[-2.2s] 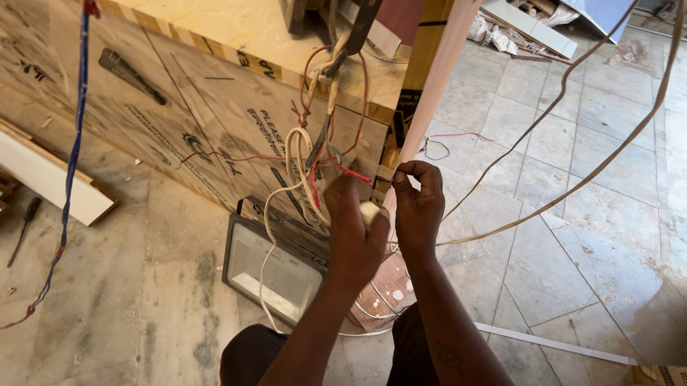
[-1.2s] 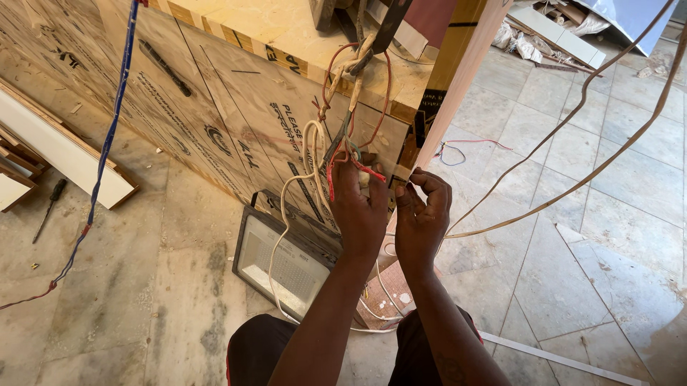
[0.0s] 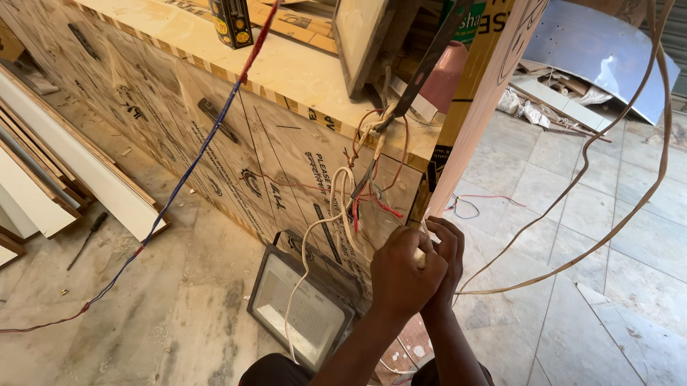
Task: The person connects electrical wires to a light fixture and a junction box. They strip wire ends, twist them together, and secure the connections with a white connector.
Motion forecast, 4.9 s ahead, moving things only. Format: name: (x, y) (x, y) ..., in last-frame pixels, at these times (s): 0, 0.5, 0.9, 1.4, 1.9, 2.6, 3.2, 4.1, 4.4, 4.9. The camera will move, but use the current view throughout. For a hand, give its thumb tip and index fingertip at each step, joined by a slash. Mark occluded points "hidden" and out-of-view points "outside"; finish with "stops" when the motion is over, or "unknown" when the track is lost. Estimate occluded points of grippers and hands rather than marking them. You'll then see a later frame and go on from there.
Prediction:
ball of crumpled masking tape: (419, 257) (405, 257) (401, 250) (403, 251) (408, 261) (404, 262) (400, 262) (403, 252) (402, 246) (427, 243)
strip of masking tape: (424, 225) (443, 223) (450, 234) (411, 244) hidden hidden hidden hidden hidden hidden
strip of masking tape: hidden hidden hidden hidden hidden hidden (429, 222) (437, 213) (452, 223) (437, 235)
left hand: (429, 251)/(423, 248) (415, 269)/(412, 241) (408, 257)/(402, 234) (390, 250)/(401, 236) (391, 253)/(409, 238) (392, 259)/(407, 243) (407, 272)/(402, 248) (411, 265)/(398, 233) (408, 255)/(387, 241) (421, 246)/(418, 231)
right hand: (420, 244)/(432, 226) (444, 227)/(445, 220) (444, 237)/(449, 235) (414, 270)/(415, 259) (418, 269)/(419, 257) (431, 235)/(435, 226) (443, 219)/(443, 219) (444, 215)/(449, 210) (454, 229)/(458, 226) (445, 262)/(450, 253)

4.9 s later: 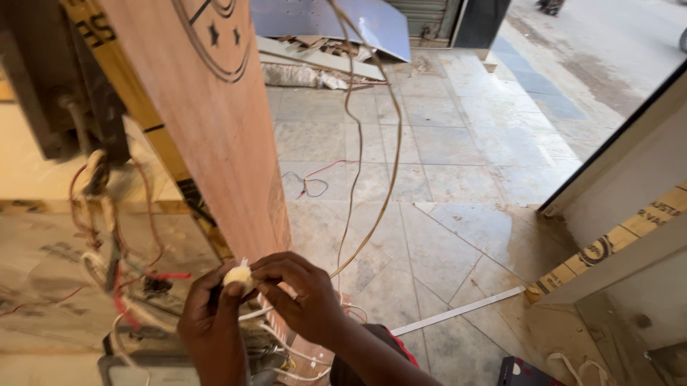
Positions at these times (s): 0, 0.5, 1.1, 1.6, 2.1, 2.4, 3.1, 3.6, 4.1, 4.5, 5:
ball of crumpled masking tape: (238, 278) (266, 292) (281, 300) (224, 279) (217, 288) (217, 290) (214, 288) (217, 292) (233, 301) (232, 294) (236, 288)
strip of masking tape: hidden hidden hidden (259, 248) (253, 253) (254, 255) (254, 255) (250, 262) (250, 259) (270, 246) (235, 278)
left hand: (236, 282)/(229, 268) (256, 288)/(256, 285) (293, 308)/(276, 280) (235, 265)/(218, 263) (222, 270)/(213, 270) (225, 272)/(215, 269) (219, 270)/(214, 278) (236, 282)/(230, 283) (248, 287)/(242, 294) (240, 298)/(225, 279) (233, 296)/(216, 269)
right hand: (261, 287)/(260, 276) (269, 307)/(270, 275) (296, 288)/(291, 283) (256, 260)/(262, 230) (256, 267)/(256, 238) (259, 269)/(259, 241) (257, 274)/(258, 243) (253, 277)/(257, 249) (251, 281)/(250, 267) (267, 247)/(264, 247) (261, 290)/(254, 275)

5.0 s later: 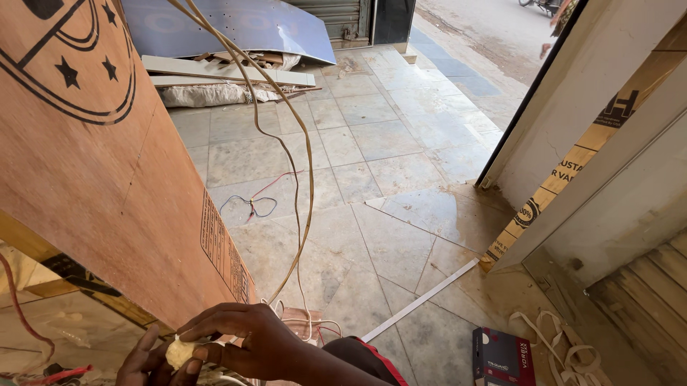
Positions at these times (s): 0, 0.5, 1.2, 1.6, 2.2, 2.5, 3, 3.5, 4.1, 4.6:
ball of crumpled masking tape: (180, 353) (206, 336) (137, 379) outside (202, 384) (232, 383) (223, 380) (223, 367) (218, 376) outside
strip of masking tape: hidden hidden hidden (221, 350) (222, 355) (233, 354) (264, 306) (223, 355) hidden hidden
long white electrical cable: (279, 289) (279, 289) (279, 289) (279, 289) (279, 289) (279, 289) (279, 289) (279, 289) (279, 289) (258, 327)
left hand: (185, 357)/(162, 331) (193, 354)/(187, 321) (138, 379)/(138, 358) (187, 378)/(163, 365) (213, 367)/(205, 367) (240, 368)/(229, 364) (226, 380)/(219, 360) (222, 374)/(216, 348) (240, 375)/(208, 364) outside/(220, 383)
right hand: (197, 357)/(188, 341) (212, 349)/(195, 323) (241, 330)/(233, 314) (234, 348)/(231, 334) (236, 363)/(232, 341) (240, 367)/(229, 347) (258, 306)/(258, 311) (240, 383)/(231, 357) (254, 364)/(231, 355) (248, 341)/(243, 326)

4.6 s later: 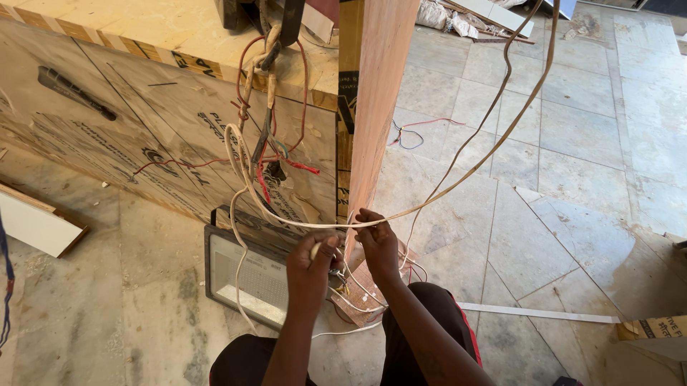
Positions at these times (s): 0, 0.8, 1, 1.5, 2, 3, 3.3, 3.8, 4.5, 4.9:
ball of crumpled masking tape: (317, 251) (331, 233) (332, 235) (332, 246) (332, 257) (324, 274) (323, 273) (314, 276) hidden hidden
strip of masking tape: hidden (349, 226) (350, 228) (348, 235) (356, 234) (324, 264) hidden hidden hidden hidden
left hand: (330, 239)/(336, 240) (342, 227)/(332, 221) (342, 230)/(336, 224) (372, 262)/(364, 250) (337, 264)/(331, 249) (335, 280)/(321, 251) (331, 272)/(319, 270) (329, 264)/(323, 264) (335, 215)/(326, 217) (332, 208)/(318, 204)
right hand: (360, 228)/(361, 214) (358, 214)/(362, 211) (361, 221)/(364, 220) (351, 236)/(353, 235) (361, 232)/(359, 230) (341, 288)/(331, 262) (337, 284)/(333, 269) (356, 265)/(354, 254) (353, 220)/(358, 213) (356, 218)/(358, 210)

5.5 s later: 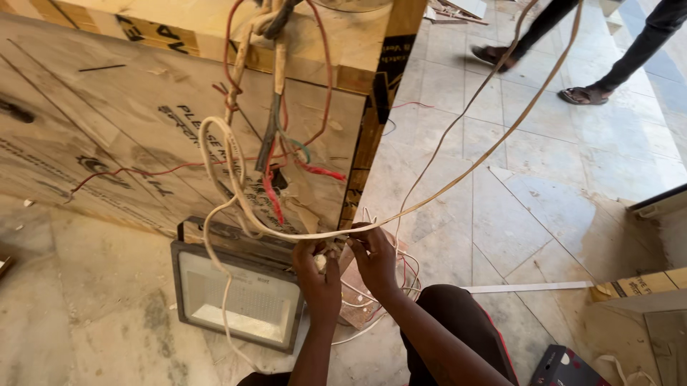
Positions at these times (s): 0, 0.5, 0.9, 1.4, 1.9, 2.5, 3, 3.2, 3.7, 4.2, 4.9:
ball of crumpled masking tape: (321, 261) (322, 257) (316, 256) (328, 255) (345, 279) (339, 266) (344, 269) (356, 280) (332, 281) (339, 274) (320, 277)
strip of masking tape: (342, 240) (342, 240) (344, 242) (344, 242) (349, 250) (384, 241) (351, 264) hidden hidden hidden hidden
left hand: (331, 252)/(314, 233) (330, 248)/(319, 235) (326, 245)/(319, 238) (334, 245)/(326, 239) (355, 273)/(349, 270) (351, 267)/(345, 251) (354, 271)/(343, 260) (371, 279)/(349, 258) (353, 274)/(334, 274) (333, 268)/(339, 264) (330, 275)/(301, 251)
right hand: (351, 239)/(355, 229) (349, 241)/(352, 235) (351, 245)/(353, 239) (353, 256)/(356, 241) (353, 257)/(355, 251) (380, 239)/(377, 239) (355, 293)/(355, 262) (368, 291)/(362, 269) (358, 243)/(359, 233) (355, 273)/(355, 270) (354, 254)/(354, 249)

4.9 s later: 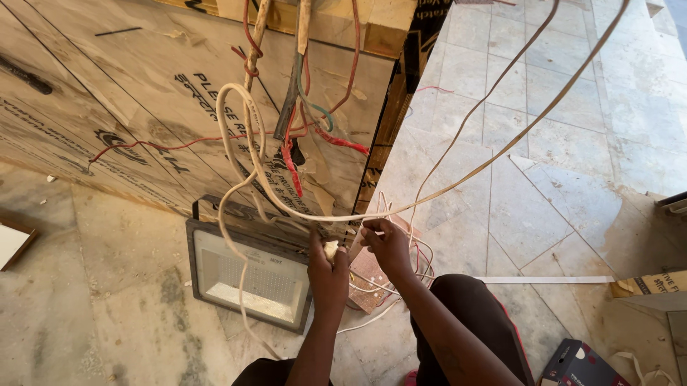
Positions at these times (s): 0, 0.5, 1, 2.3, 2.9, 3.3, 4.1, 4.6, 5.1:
ball of crumpled masking tape: (331, 250) (333, 248) (328, 246) (311, 239) (348, 263) (358, 268) (333, 266) (331, 261) (325, 254)
strip of masking tape: (355, 228) (354, 232) (350, 233) (353, 298) (356, 265) hidden hidden hidden hidden
left hand: (342, 248)/(313, 223) (341, 246)/(317, 221) (335, 247)/(323, 222) (320, 235)/(319, 226) (357, 260)/(359, 250) (352, 262)/(361, 257) (339, 256)/(325, 243) (341, 250)/(333, 245) (334, 246)/(328, 246)
right hand: (365, 230)/(366, 226) (365, 236)/(365, 234) (356, 233)/(362, 233) (371, 294)/(375, 295) (365, 267)/(371, 273) (367, 271)/(367, 273) (363, 270)/(359, 266) (362, 271)/(359, 269) (363, 277)/(360, 276)

